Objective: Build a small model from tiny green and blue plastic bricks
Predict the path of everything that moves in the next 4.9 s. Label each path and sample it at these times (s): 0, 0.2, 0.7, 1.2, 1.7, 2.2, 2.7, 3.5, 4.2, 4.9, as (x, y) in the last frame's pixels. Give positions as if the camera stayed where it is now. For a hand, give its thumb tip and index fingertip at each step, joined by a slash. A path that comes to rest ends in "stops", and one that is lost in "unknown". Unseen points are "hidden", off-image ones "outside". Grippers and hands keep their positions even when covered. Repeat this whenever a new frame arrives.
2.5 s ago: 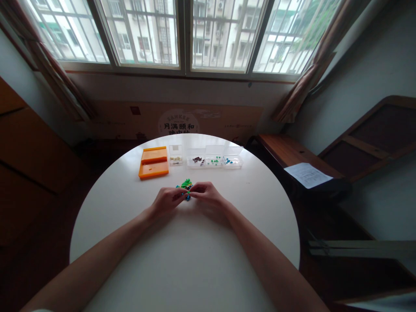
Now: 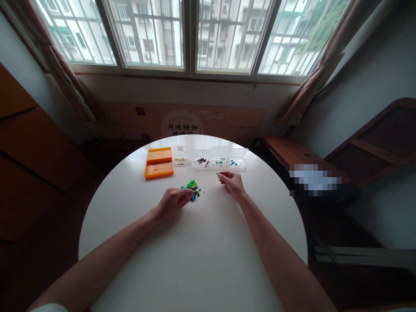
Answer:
tiny green brick: (218, 174) (220, 168) (219, 163) hidden hidden hidden hidden hidden hidden hidden
tiny tan brick: (203, 192) (203, 192) (203, 192) (203, 192) (204, 190) (197, 189) (197, 188) (194, 188) stops
right hand: (218, 174)/(218, 174) (219, 169)/(220, 169) (220, 160)/(220, 163) (206, 179)/(203, 178) (205, 190)/(202, 191) (198, 193)/(193, 193) (198, 192)/(195, 193) (194, 191)/(194, 192) (193, 195)/(193, 192) (192, 195)/(192, 192)

